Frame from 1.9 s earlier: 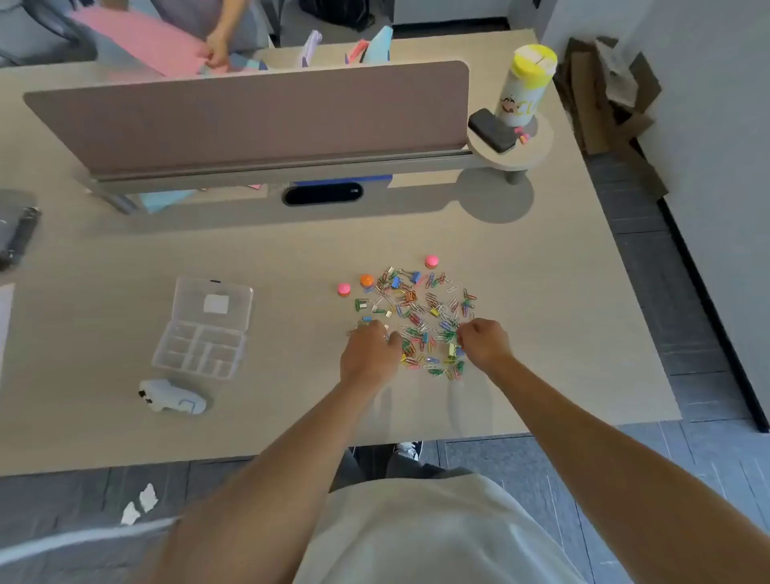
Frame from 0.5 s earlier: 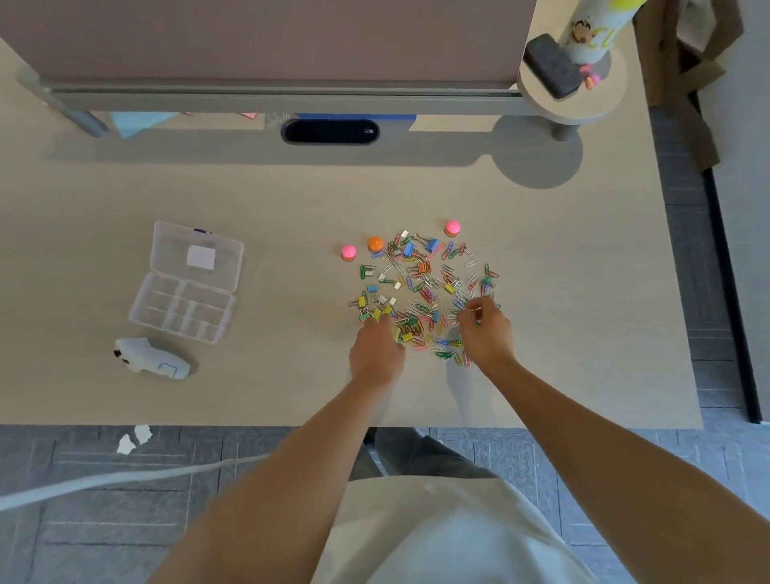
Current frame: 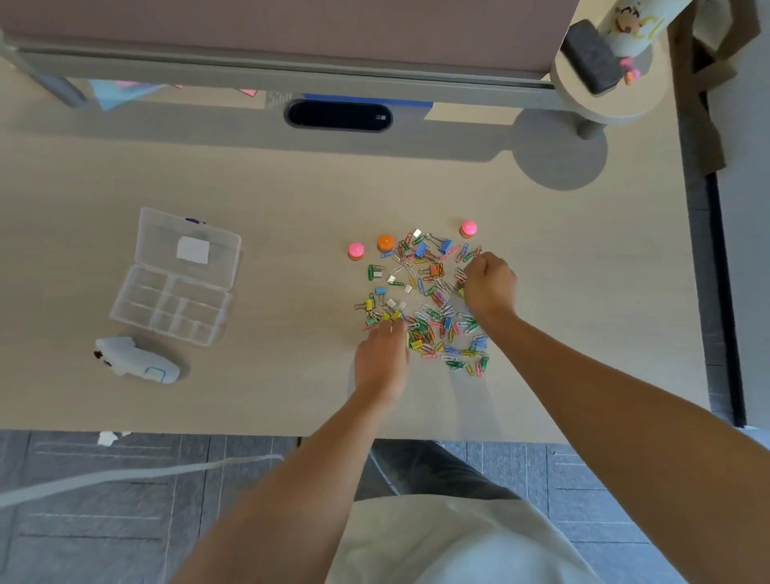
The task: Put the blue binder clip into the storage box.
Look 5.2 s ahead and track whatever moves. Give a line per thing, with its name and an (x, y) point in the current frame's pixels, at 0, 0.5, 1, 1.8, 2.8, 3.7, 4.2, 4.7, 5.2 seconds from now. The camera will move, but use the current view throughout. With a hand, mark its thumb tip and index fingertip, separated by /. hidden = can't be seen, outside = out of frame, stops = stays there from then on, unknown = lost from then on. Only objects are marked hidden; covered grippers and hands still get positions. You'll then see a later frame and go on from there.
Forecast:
clear plastic storage box: (178, 277) (178, 277) (178, 277) (178, 277) (178, 277) (178, 277) (178, 277) (174, 287) (235, 289)
large blue binder clip: (421, 249) (421, 249) (421, 249) (421, 249) (399, 252) (289, 344) (285, 360) stops
large blue binder clip: (446, 246) (446, 245) (447, 257) (439, 317) hidden hidden (330, 310) (339, 312) (339, 312)
left hand: (401, 343)/(402, 326) (398, 318)/(382, 314) (381, 326)/(369, 317) (360, 314)/(351, 301) (399, 256)/(391, 250) (284, 355)/(282, 345) (287, 372)/(280, 357) (206, 348)/(208, 343) (241, 333)/(242, 319)
right hand: (483, 265)/(473, 281) (447, 250)/(452, 240) (444, 258)/(450, 253) (428, 323)/(425, 326) (431, 307)/(428, 309) (313, 328)/(305, 322) (315, 354)/(318, 329) (244, 317)/(225, 304) (283, 301)/(272, 301)

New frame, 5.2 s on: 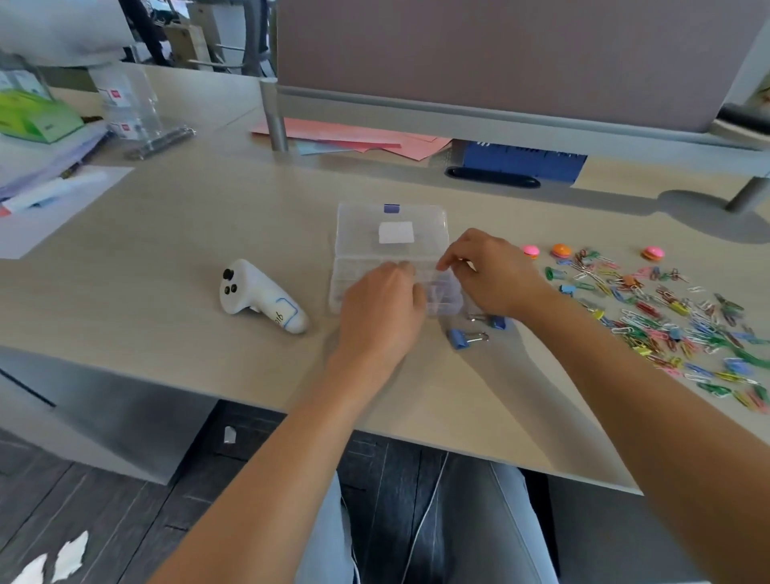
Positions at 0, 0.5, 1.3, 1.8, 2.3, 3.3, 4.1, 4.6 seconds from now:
clear plastic storage box: (392, 259) (434, 258) stops
large blue binder clip: (458, 338) (458, 338) (458, 338) (458, 338) (458, 338) (457, 337) (452, 295) (449, 279)
large blue binder clip: (497, 321) (497, 321) (497, 321) (497, 321) (497, 321) (512, 315) (490, 298) (478, 288)
pale yellow binder clip: hidden hidden (441, 251) hidden hidden (450, 282) (450, 282) hidden
left hand: (411, 277)/(408, 271) (434, 257)/(444, 274) (435, 256)/(437, 245) (437, 260)/(439, 259) (459, 266)/(452, 260) (461, 341)/(456, 325) (450, 302)/(451, 282) (443, 279)/(448, 255)
right hand: (461, 260)/(441, 268) (528, 264)/(508, 250) (488, 265)/(486, 263) (477, 274)/(486, 276) (519, 277)/(502, 276) (516, 327)/(520, 312) (479, 278)/(485, 266) (510, 280)/(494, 273)

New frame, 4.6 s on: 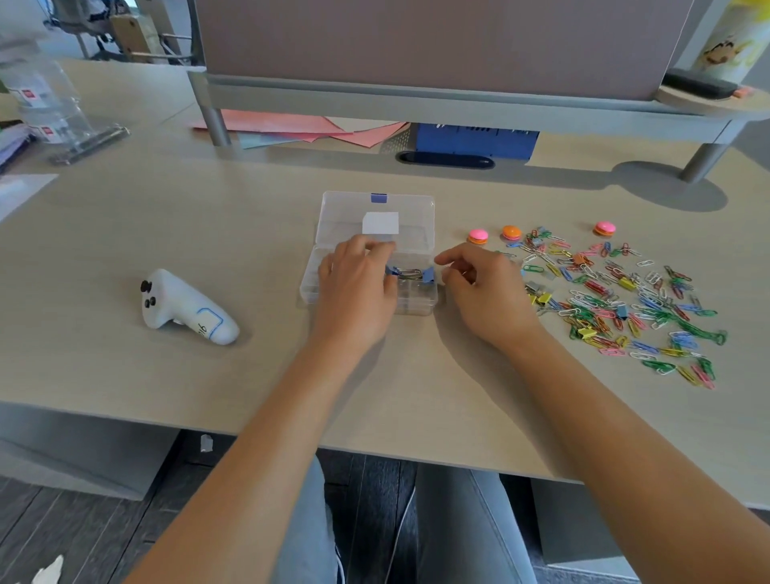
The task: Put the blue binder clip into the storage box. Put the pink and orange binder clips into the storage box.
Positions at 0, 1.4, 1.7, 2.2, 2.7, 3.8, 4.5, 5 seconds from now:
round pink clip: (478, 236) (478, 236) (478, 236) (486, 234) (546, 215) (622, 232) (445, 205) (382, 244)
round orange clip: (510, 232) (510, 232) (510, 232) (509, 231) (591, 222) (676, 250) (490, 243) (420, 253)
left hand: (385, 273)/(390, 247) (385, 285)/(401, 268) (457, 248)/(463, 234) (483, 228)/(471, 235) (548, 216)/(529, 221) (641, 234)/(624, 230) (458, 202)/(448, 203) (390, 244)/(385, 244)
right hand: (454, 269)/(438, 262) (455, 284)/(452, 271) (525, 282)/(518, 273) (503, 233)/(515, 218) (585, 220)/(588, 222) (674, 247)/(674, 250) (489, 242)/(494, 226) (426, 257)/(414, 248)

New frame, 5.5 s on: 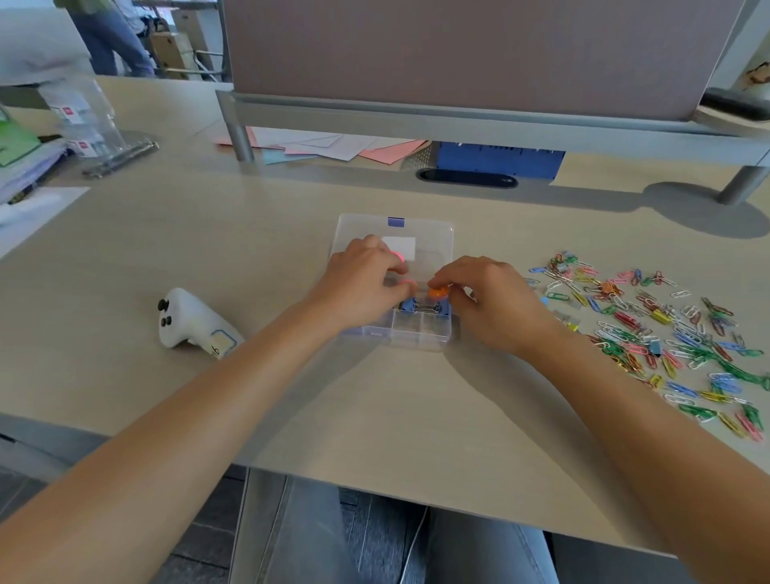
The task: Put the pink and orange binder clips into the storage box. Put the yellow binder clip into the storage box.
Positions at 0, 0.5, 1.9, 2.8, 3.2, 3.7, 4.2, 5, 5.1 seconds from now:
round pink clip: (398, 258) (408, 287) stops
bunch of small yellow and green binder clips: (548, 328) (548, 328) (548, 328) (548, 328) (557, 325) (571, 286) (565, 301) (557, 323) (565, 306)
small light blue binder clip: hidden hidden hidden (655, 346) (677, 339) hidden hidden hidden hidden
left hand: (416, 281)/(406, 265) (400, 288)/(396, 284) (528, 314)/(518, 295) (574, 316)/(592, 309) (572, 330)/(582, 312) (570, 292)/(578, 288) (562, 304)/(586, 322) (567, 325)/(568, 324) (576, 306)/(567, 311)
right hand: (457, 291)/(434, 287) (455, 290)/(435, 285) (593, 336)/(575, 315) (659, 346)/(656, 335) (673, 348)/(681, 333) (695, 344)/(690, 333) (621, 365)/(638, 370) (654, 353)/(662, 343) (676, 348)/(664, 345)

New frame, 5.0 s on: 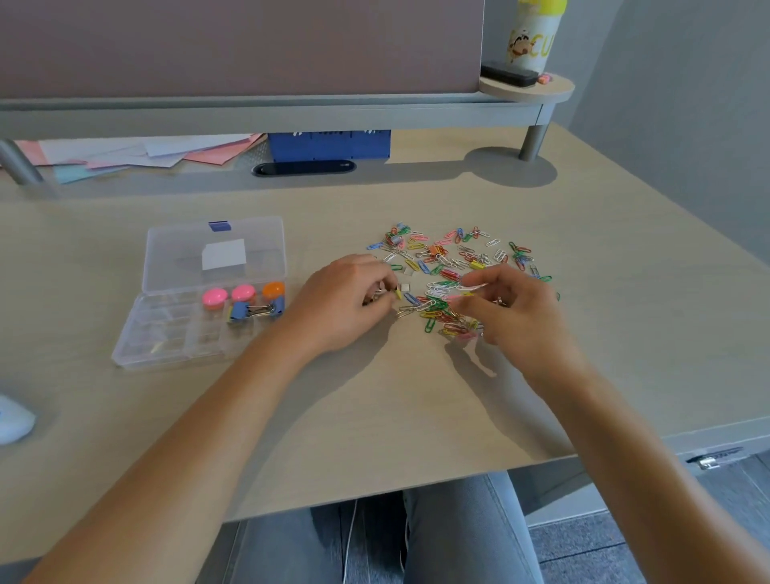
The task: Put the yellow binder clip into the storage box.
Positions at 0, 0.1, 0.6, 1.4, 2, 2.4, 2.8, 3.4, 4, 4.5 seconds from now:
bunch of small yellow and green binder clips: (387, 293) (385, 275) (396, 270) (354, 303) (356, 298) (352, 299) (353, 295) (326, 306) (355, 309) (317, 320)
left hand: (392, 293)/(393, 292) (391, 274)/(385, 280) (418, 255)/(422, 261) (327, 293)/(356, 288) (376, 288)/(361, 278) (369, 291)/(356, 280) (371, 292)/(366, 289) (335, 288)/(351, 289) (362, 301)/(351, 301) (322, 311)/(328, 315)
right hand: (458, 300)/(463, 290) (476, 291)/(467, 291) (485, 248)/(504, 266) (465, 237)/(471, 259) (454, 217)/(437, 227) (430, 245)/(429, 244) (434, 234)/(441, 237) (443, 227)/(435, 237) (438, 249)/(433, 267) (372, 273)/(374, 268)

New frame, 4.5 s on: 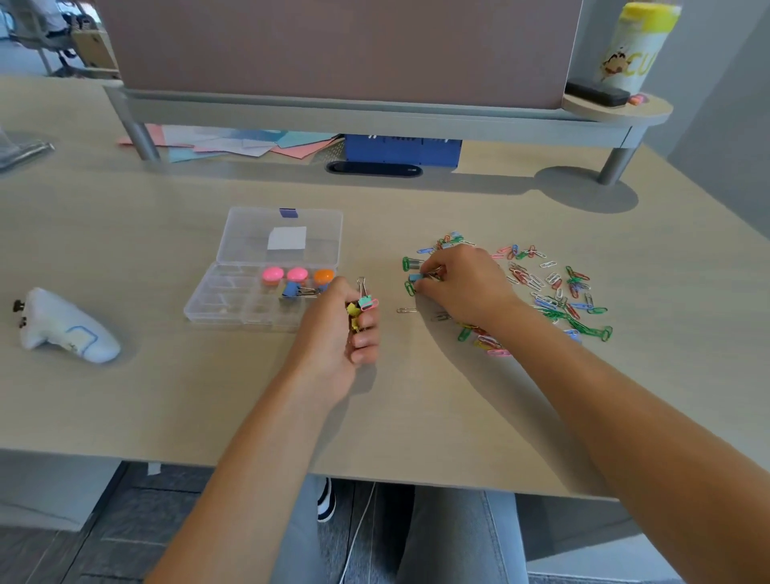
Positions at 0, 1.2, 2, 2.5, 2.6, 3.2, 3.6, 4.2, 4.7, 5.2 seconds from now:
bunch of small yellow and green binder clips: (357, 309) hidden (356, 371) (338, 371) (338, 371) (338, 371) (338, 371) (338, 371) (335, 366) (297, 371)
small light blue binder clip: hidden hidden (461, 406) (361, 317) (334, 300) (309, 311) (313, 311) stops
small blue binder clip: (415, 278) (407, 358) stops
left hand: (362, 301)/(367, 306) (381, 340)/(398, 326) (356, 395)/(357, 350) (310, 375)/(294, 329) (312, 363)/(290, 310) (311, 365)/(291, 306) (311, 366)/(291, 309) (328, 381)/(314, 354) (342, 364)/(328, 357) (310, 372)/(310, 359)
right hand: (418, 275)/(421, 271) (415, 362)/(420, 342) (466, 404)/(471, 392) (375, 323)/(371, 307) (347, 304)/(347, 293) (320, 302)/(316, 304) (322, 309)/(324, 300) (382, 339)/(377, 332) (371, 363)/(355, 345) (361, 368)/(363, 359)

